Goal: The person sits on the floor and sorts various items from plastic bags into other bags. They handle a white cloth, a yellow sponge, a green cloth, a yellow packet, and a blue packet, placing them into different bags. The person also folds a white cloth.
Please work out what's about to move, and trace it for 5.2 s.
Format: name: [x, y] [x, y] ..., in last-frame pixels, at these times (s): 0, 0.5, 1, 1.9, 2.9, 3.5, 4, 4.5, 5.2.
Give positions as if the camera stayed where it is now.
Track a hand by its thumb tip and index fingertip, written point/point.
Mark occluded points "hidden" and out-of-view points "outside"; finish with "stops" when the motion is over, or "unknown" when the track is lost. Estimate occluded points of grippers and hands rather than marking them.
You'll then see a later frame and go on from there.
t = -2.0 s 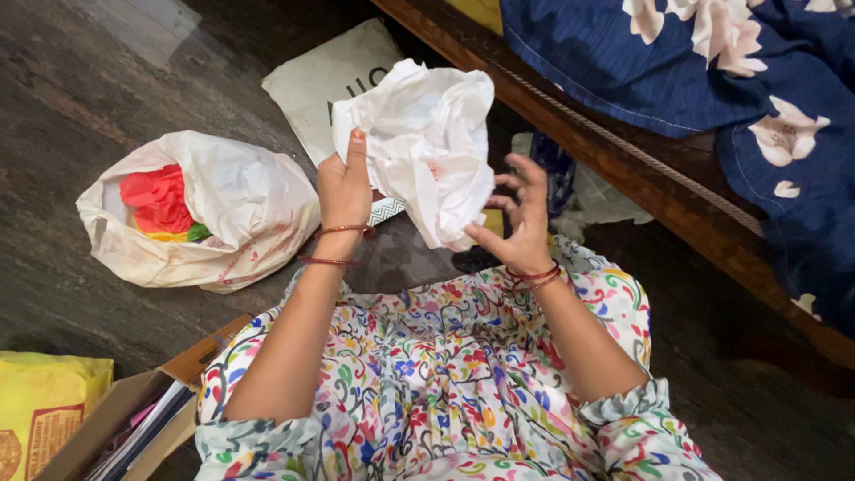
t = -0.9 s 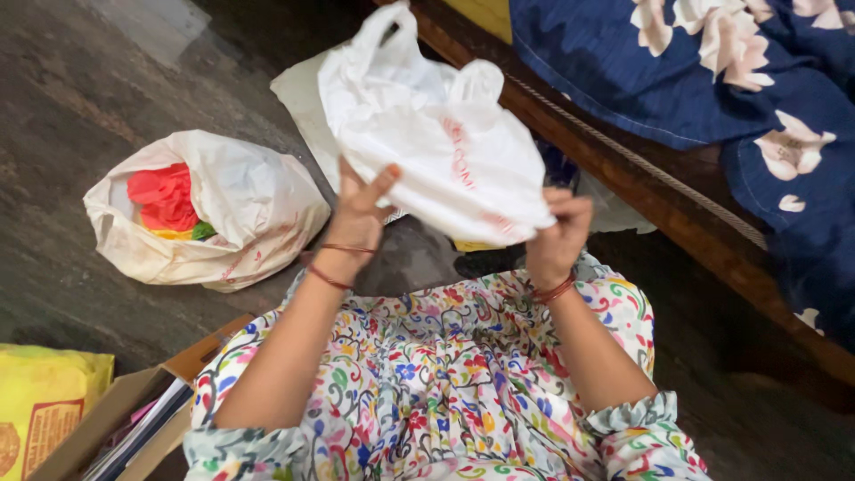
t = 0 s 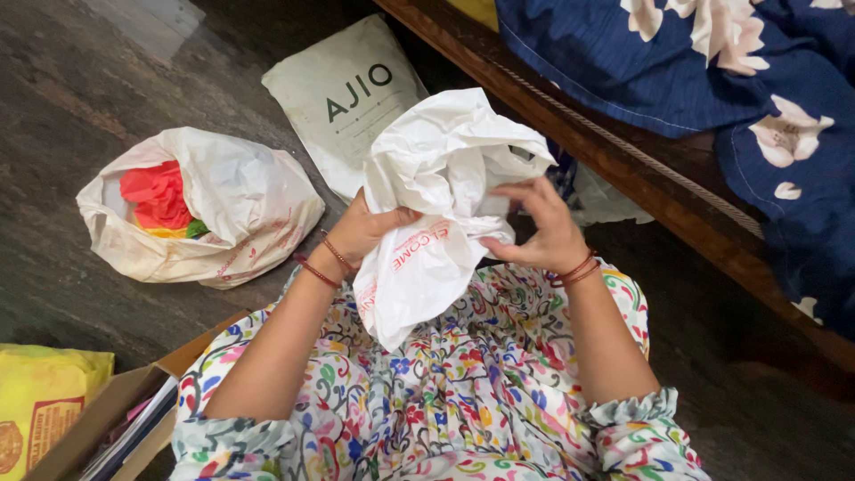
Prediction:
white plastic bag with red WELCOME print: [438, 207] [423, 215] [436, 256] [464, 210] [463, 188] [443, 201] [433, 212] [404, 230] [389, 225]
left hand: [413, 214]/[415, 186] [420, 219]/[414, 181] [436, 274]/[453, 212] [331, 141]/[325, 124] [386, 231]/[386, 193] [378, 198]/[385, 180] [319, 166]/[337, 155] [350, 211]/[346, 165] [312, 169]/[323, 138]
right hand: [490, 244]/[494, 201] [504, 220]/[524, 214] [503, 219]/[503, 208] [625, 188]/[627, 188] [639, 171]/[576, 123] [496, 207]/[491, 179] [500, 225]/[499, 198] [492, 263]/[460, 241] [423, 246]/[414, 231]

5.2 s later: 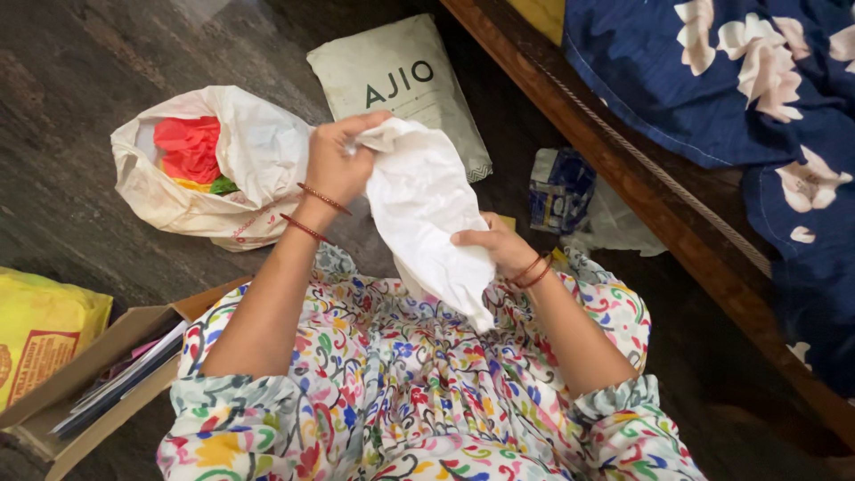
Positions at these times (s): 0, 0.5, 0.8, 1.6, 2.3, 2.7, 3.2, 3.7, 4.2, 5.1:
white plastic bag with red WELCOME print: [427, 214] [427, 180] [439, 180] [455, 199] [473, 167] [471, 164] [414, 211] [422, 209] [394, 194] [394, 209]
large white plastic bag of colourful items: [218, 168] [218, 168] [218, 168] [218, 168] [214, 169] [215, 171] [339, 231] [323, 227] [352, 197] [404, 219]
left hand: [371, 144]/[389, 117] [396, 141]/[383, 119] [416, 189]/[403, 145] [387, 213]/[404, 182] [286, 179]/[238, 164] [330, 176]/[319, 173] [407, 268]/[376, 251] [286, 234]/[266, 236] [355, 219]/[351, 179] [406, 233]/[422, 185]
right hand: [453, 242]/[445, 227] [447, 242]/[443, 216] [452, 232]/[435, 228] [468, 215]/[467, 188] [480, 188]/[485, 157] [476, 184]/[483, 152] [444, 220]/[428, 190] [448, 214]/[439, 186] [437, 224]/[428, 192] [377, 237]/[375, 233]

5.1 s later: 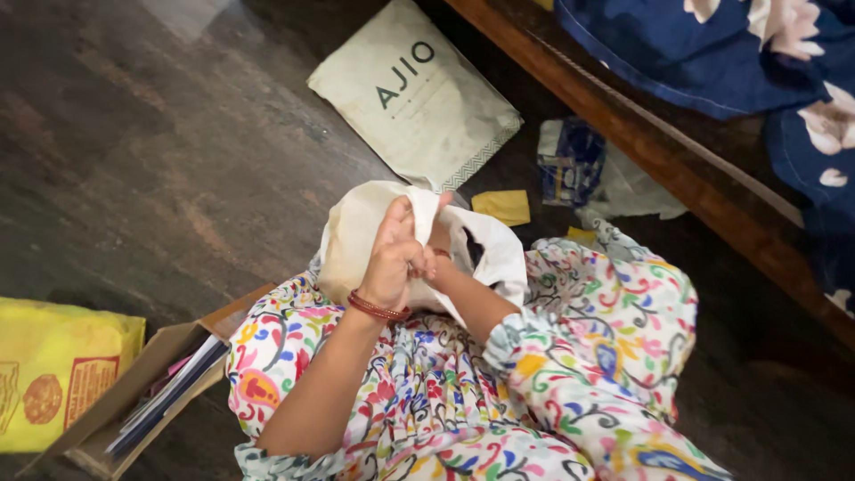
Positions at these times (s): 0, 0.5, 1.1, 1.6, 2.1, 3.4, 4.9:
white plastic bag with red WELCOME print: [403, 220] [404, 224] [378, 141] [385, 143] [388, 144] [372, 160] [448, 169]
large white plastic bag of colourful items: [414, 251] [417, 237] [376, 143] [376, 137] [373, 142] [358, 175] [441, 188]
folded yellow sponge-like piece: [501, 207] [501, 207] [496, 210] [495, 225] [492, 202] [395, 187] [475, 204]
left hand: [418, 258]/[427, 204] [374, 203]/[381, 173] [336, 154]/[318, 132] [356, 172]/[340, 157] [361, 159]/[349, 146] [345, 154]/[341, 142] [398, 160]/[427, 147]
right hand: [390, 246]/[387, 242] [376, 259]/[368, 243] [499, 230]/[515, 194] [486, 233]/[480, 211] [512, 196]/[512, 189] [512, 185]/[511, 179] [394, 217]/[394, 208]

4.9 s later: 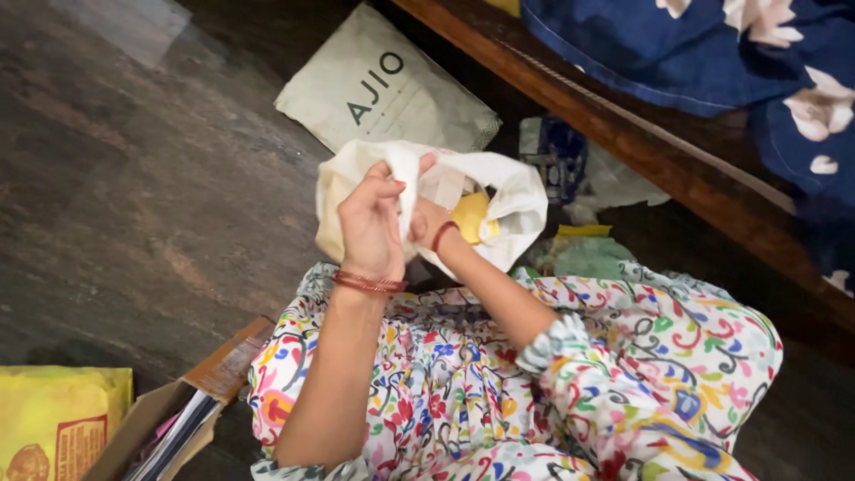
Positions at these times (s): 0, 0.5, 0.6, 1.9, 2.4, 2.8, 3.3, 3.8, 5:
white plastic bag with red WELCOME print: [438, 184] hidden hidden [375, 195] [378, 199] [391, 198] [356, 204] [324, 209] [324, 209]
large white plastic bag of colourful items: [434, 207] [428, 217] [434, 217] [388, 198] [393, 203] [413, 202] [355, 219] [338, 220] [338, 220]
folded yellow sponge-like piece: [472, 216] [454, 247] [458, 243] [432, 206] [436, 206] [439, 202] [390, 221] hidden [377, 222]
bright green cloth: [527, 267] [527, 267] [527, 267] [527, 267] [504, 252] [540, 230] [436, 298] outside outside
yellow carry bag with red print: [60, 422] [60, 422] [60, 422] [60, 422] [60, 422] [60, 422] [60, 422] [60, 422] [108, 459]
left hand: [386, 184]/[413, 165] [422, 173]/[435, 170] [416, 170]/[429, 166] [286, 195]/[297, 175] [286, 208]/[295, 197] [318, 197]/[339, 191] [327, 216]/[275, 217] outside [159, 459]/[124, 474]
right hand: [389, 231]/[388, 223] [480, 224]/[468, 211] [539, 200]/[530, 193] [539, 229]/[546, 223] [497, 239]/[492, 237] [548, 223]/[504, 217] [499, 212]/[471, 203] [331, 320]/[289, 293] outside

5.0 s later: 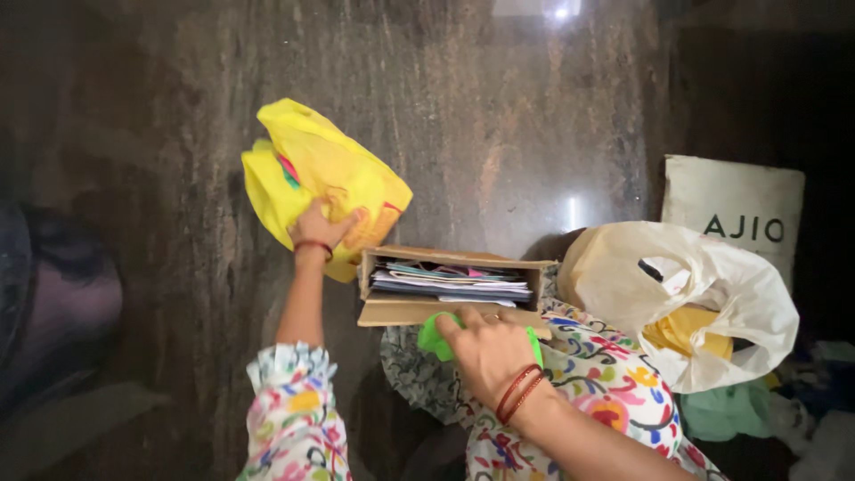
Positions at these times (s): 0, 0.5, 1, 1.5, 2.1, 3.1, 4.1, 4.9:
bright green cloth: [448, 335] [474, 332] [474, 341] outside outside hidden hidden hidden
yellow carry bag with red print: [325, 184] [313, 211] [256, 195] [684, 222] outside [709, 445] [715, 450] [715, 450]
mint green cloth bag: [728, 409] [728, 409] [728, 409] [728, 409] [728, 409] [728, 409] [740, 397] [679, 399]
left hand: [350, 228]/[324, 206] [300, 232]/[271, 213] [261, 143]/[265, 120] outside outside [700, 475]/[686, 439] [711, 392]/[738, 331] [695, 354]/[699, 312]
right hand: [470, 350]/[446, 323] [469, 340]/[448, 320] [485, 354]/[474, 323] outside outside [621, 427]/[627, 396] [713, 422]/[760, 429] [717, 414]/[719, 414]

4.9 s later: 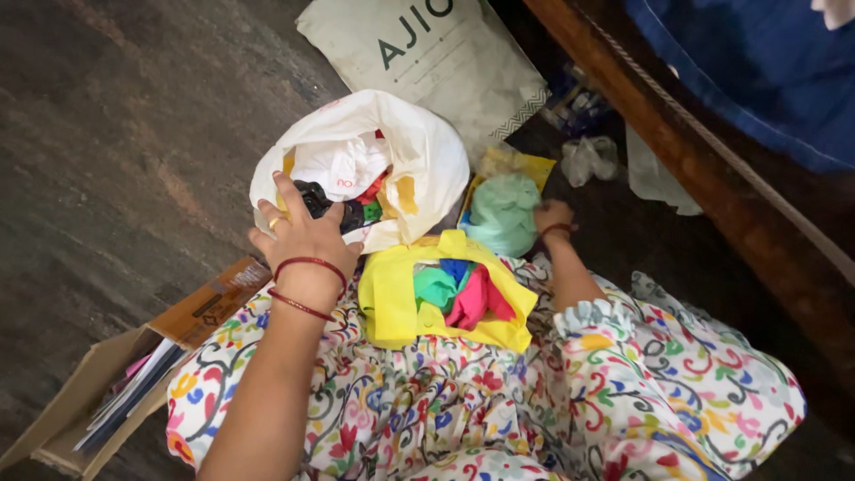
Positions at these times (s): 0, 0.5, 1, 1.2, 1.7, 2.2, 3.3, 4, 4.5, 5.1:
white plastic bag with red WELCOME print: [342, 164] [342, 164] [342, 164] [342, 164] [342, 164] [342, 164] [342, 164] [342, 164] [393, 171] [336, 145]
large white plastic bag of colourful items: [361, 168] [361, 168] [361, 168] [361, 168] [361, 168] [361, 168] [361, 168] [362, 161] [390, 167] [354, 152]
folded yellow sponge-like piece: [398, 196] [398, 196] [398, 196] [398, 196] [398, 196] [398, 196] [398, 196] [398, 196] [428, 190] [387, 168]
yellow carry bag with red print: [445, 294] [445, 294] [445, 294] [445, 294] [445, 294] [445, 294] [445, 294] [445, 294] [445, 294] [464, 257]
mint green cloth bag: [505, 214] [508, 206] [524, 220] [532, 234] [558, 265] [545, 244] [539, 257] [625, 210] [598, 221] [444, 281]
left hand: [361, 245]/[340, 203] [407, 252]/[395, 187] [456, 182]/[458, 172] [450, 182]/[470, 167] [497, 210]/[502, 183] [476, 197]/[464, 117] [534, 257]/[567, 233] [324, 210]/[297, 189] [407, 241]/[388, 221] [381, 246]/[365, 233]
right hand: [531, 201]/[539, 196] [570, 187]/[560, 178] [642, 257]/[577, 176] [592, 247]/[599, 190] [639, 244]/[619, 201] [656, 230]/[612, 192] [615, 257]/[572, 215] [664, 221]/[649, 190] [644, 232]/[626, 198] [460, 287]/[470, 273]

